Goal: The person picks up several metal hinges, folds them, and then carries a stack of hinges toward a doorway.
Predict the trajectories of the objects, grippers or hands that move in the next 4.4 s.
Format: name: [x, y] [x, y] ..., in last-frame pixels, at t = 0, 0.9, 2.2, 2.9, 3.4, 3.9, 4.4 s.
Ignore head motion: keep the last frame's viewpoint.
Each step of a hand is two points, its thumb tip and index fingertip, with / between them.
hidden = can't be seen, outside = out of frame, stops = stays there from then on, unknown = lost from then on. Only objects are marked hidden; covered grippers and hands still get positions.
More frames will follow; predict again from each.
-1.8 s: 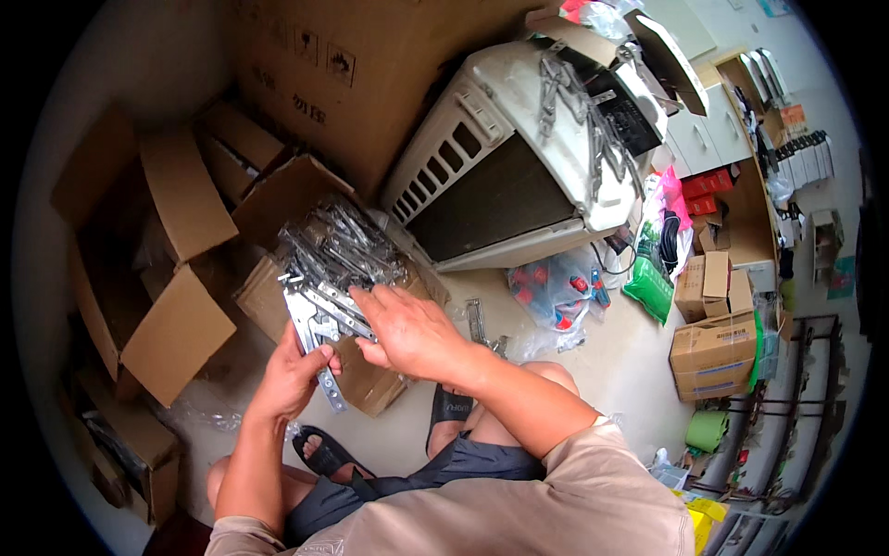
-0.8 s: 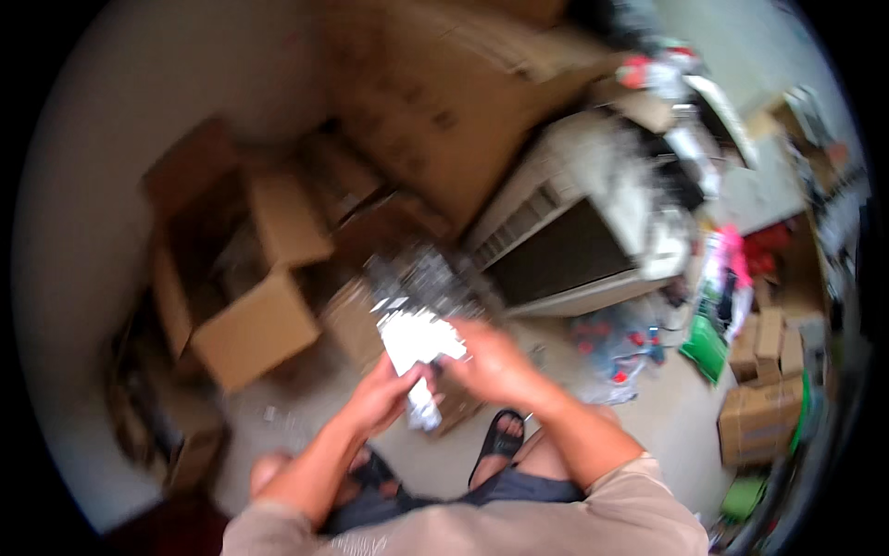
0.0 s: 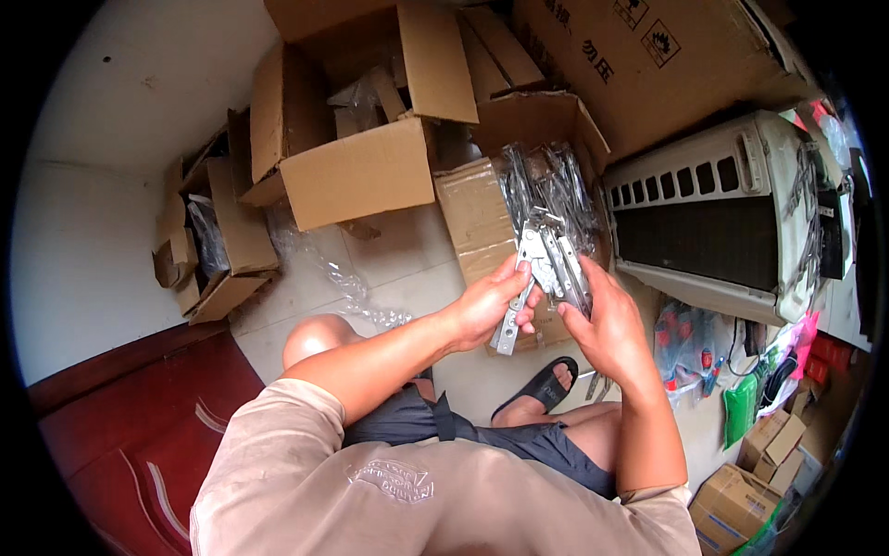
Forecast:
bunch of silver metal hinges: [546, 267] [518, 273] [428, 172] [432, 187] [440, 193] [453, 194] [442, 191]
shallow cardboard box of hinges: [528, 208] [528, 208] [519, 232] [522, 235] [531, 224] stops
left hand: [528, 266]/[545, 271] [510, 276]/[503, 274] [417, 179]/[425, 187] [422, 197]/[429, 202] [431, 205]/[439, 206] [442, 205]/[449, 207] [438, 201]/[444, 202]
right hand: [571, 310]/[587, 260] [580, 306]/[599, 290] [427, 324]/[453, 322] [426, 319]/[445, 319] [515, 293]/[516, 310] [527, 288]/[535, 295] [530, 292]/[540, 295]

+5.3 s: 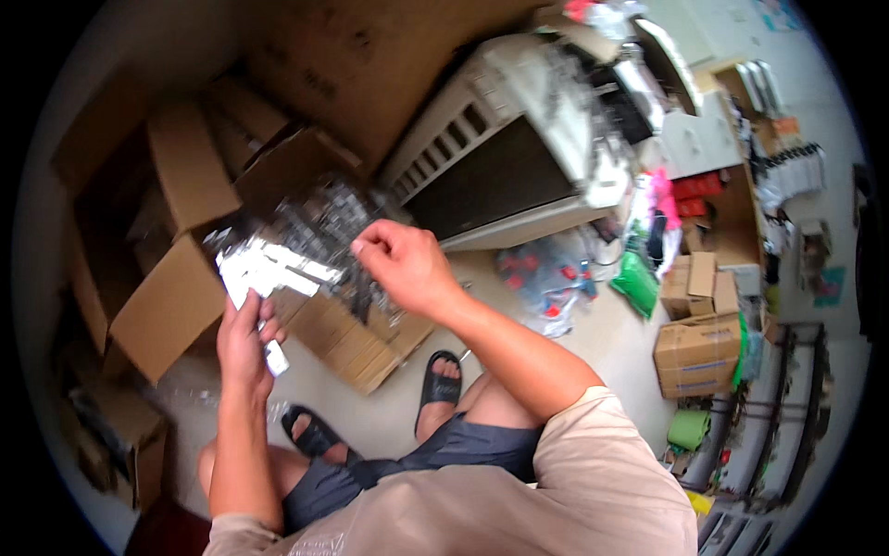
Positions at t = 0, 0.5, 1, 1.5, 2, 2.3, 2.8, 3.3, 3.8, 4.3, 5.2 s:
bunch of silver metal hinges: [261, 271] [255, 278] [274, 262] [270, 262] [268, 258] [270, 256] [271, 253] [277, 255] [281, 254] [278, 253] [286, 256]
folding steel hinge: hidden [573, 73] [573, 73] [579, 67] [540, 79] [493, 126] [593, 131] [603, 91] [575, 64] [578, 71] [578, 71]
left hand: [251, 287]/[258, 284] [245, 290]/[255, 286] [262, 278]/[272, 276] [264, 275]/[273, 273] [261, 271]/[272, 269] [255, 270]/[265, 270] [254, 266]/[264, 272] [262, 267]/[269, 272] [268, 267]/[277, 270] [264, 268]/[274, 271] [272, 271]/[280, 274]
right hand: [361, 244]/[367, 248] [582, 115]/[591, 115] [549, 99]/[605, 108] [558, 103]/[610, 86] [512, 155]/[589, 89] [466, 198]/[538, 130] [553, 190]/[610, 153] [572, 129]/[614, 111] [556, 90]/[582, 86] [572, 159]/[635, 149] [607, 150]/[633, 119]

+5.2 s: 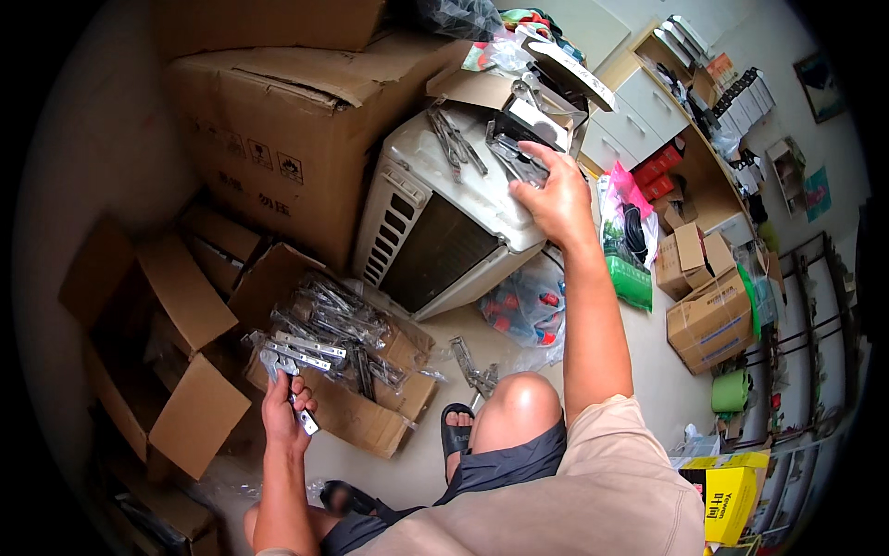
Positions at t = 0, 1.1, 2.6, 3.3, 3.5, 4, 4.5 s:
bunch of silver metal hinges: [285, 356] [299, 351] [307, 382] [311, 387] stops
left hand: [277, 371]/[284, 372] [293, 367]/[303, 362] [287, 386]/[317, 388] [286, 385]/[317, 378] [288, 389]/[323, 385] [308, 387]/[323, 394] [301, 400]/[332, 368]
right hand: [514, 188]/[531, 147] [363, 330]/[369, 291] [333, 388]/[342, 385] [333, 403]/[339, 398] [329, 422]/[329, 397] [338, 378]/[340, 362] [354, 355]/[361, 354]

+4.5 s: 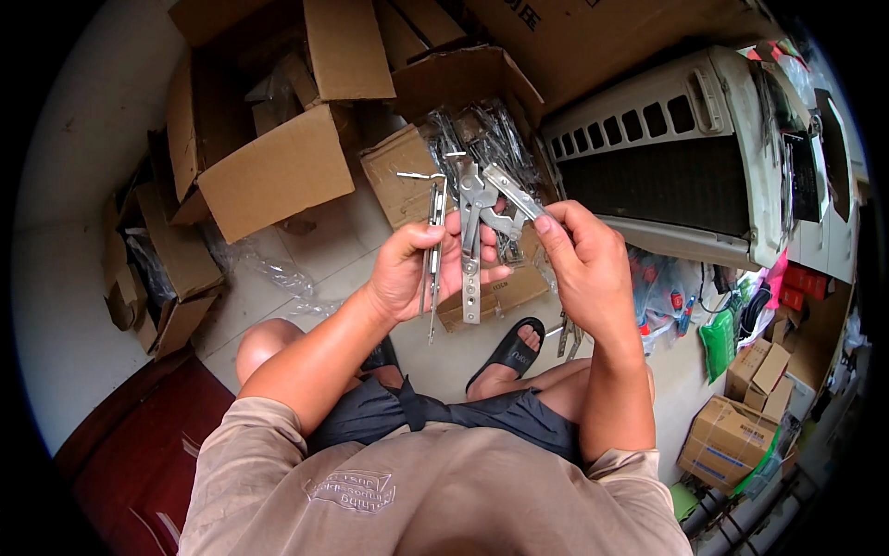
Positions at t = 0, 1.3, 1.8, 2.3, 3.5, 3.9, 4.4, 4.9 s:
bunch of silver metal hinges: [464, 222] [459, 220] [456, 222] [451, 227] [442, 219] [447, 218] [444, 225] [477, 212]
left hand: [437, 227]/[497, 213] [418, 217]/[486, 186] [415, 218]/[480, 188] [419, 212]/[486, 187] [422, 215]/[473, 180] [436, 218]/[470, 189] [448, 226]/[471, 211] [467, 233]/[480, 191]
right hand: [543, 220]/[544, 224] [524, 232]/[526, 222] [517, 230]/[517, 219] [492, 245]/[500, 217] [449, 260]/[475, 203] [427, 283]/[464, 227] [429, 288]/[458, 226] [464, 260]/[490, 214]

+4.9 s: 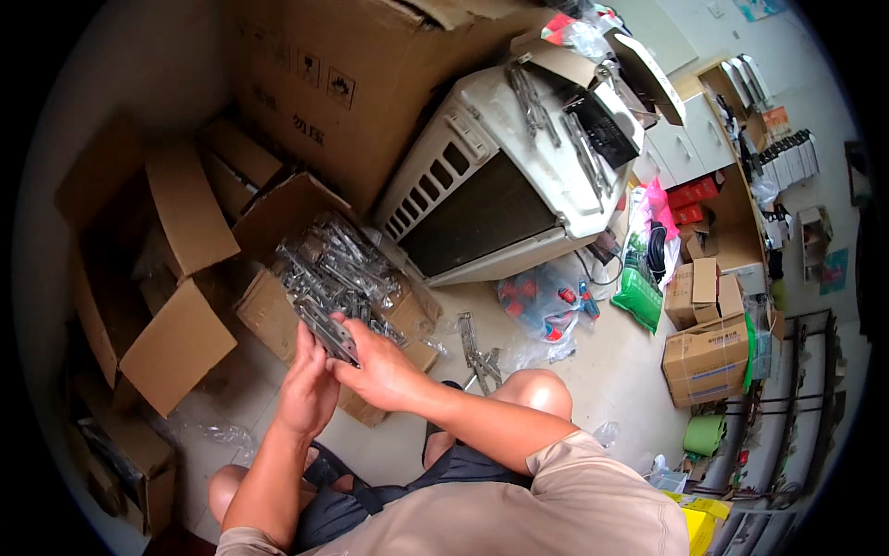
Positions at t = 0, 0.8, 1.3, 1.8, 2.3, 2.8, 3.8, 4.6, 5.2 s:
bunch of silver metal hinges: [325, 328] [562, 117] [563, 120] [576, 135] [549, 106] [552, 147] stops
silver metal hinge: hidden [355, 329] [355, 329] [355, 329] [355, 329] [355, 329] [360, 325] [328, 308] [301, 313]
silver metal hinge: hidden hidden hidden hidden hidden hidden [370, 324] [350, 314] [338, 323]
shallow cardboard box of hinges: [333, 292] [333, 292] [333, 292] [333, 292] [333, 292] [333, 292] [326, 308] [316, 304] [311, 308]
left hand: [317, 351]/[322, 310] [312, 342]/[328, 309] [311, 339]/[326, 309] [284, 322]/[300, 298] [261, 322]/[275, 300] [262, 314]/[276, 297] [336, 393]/[332, 378] [334, 334]/[323, 328] [323, 339]/[323, 337]
right hand: [333, 369]/[341, 323] [570, 150]/[593, 127] [567, 153]/[589, 134] [568, 152]/[598, 122] [555, 126]/[573, 117] [551, 157]/[563, 144] [356, 353]/[374, 346] [335, 341]/[336, 340] [329, 358]/[328, 350]

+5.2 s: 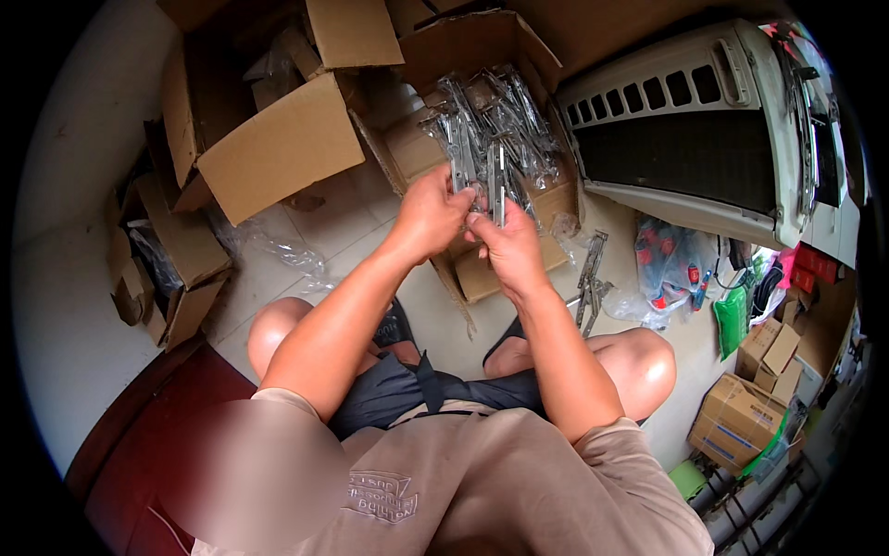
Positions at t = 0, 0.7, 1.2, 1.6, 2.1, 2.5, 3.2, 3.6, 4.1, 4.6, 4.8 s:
silver metal hinge: [463, 153] [472, 143] [466, 143] [459, 143] [493, 177] [491, 183] [469, 152] [465, 159] [468, 185] [499, 231] [500, 209]
silver metal hinge: [497, 181] [520, 172] [515, 173] [511, 169] [539, 156] [536, 153] [532, 161] [530, 156] [527, 163] [514, 161] [532, 165]
left hand: [472, 192]/[471, 189] [454, 163]/[469, 157] [441, 150]/[468, 151] [460, 182]/[467, 151] [499, 223]/[506, 190] [497, 226]/[505, 209] [489, 193]/[484, 169] [472, 161]/[473, 170] [482, 191]/[473, 165] [521, 247]/[517, 250] [512, 234]/[513, 247]
right hand: [470, 214]/[472, 206] [491, 203]/[493, 195] [488, 205]/[489, 197] [491, 198]/[492, 188] [528, 184]/[516, 174] [523, 187]/[509, 181] [522, 198]/[540, 178] [521, 189]/[521, 184] [523, 191]/[514, 185] [513, 200]/[508, 197] [532, 194]/[524, 193]

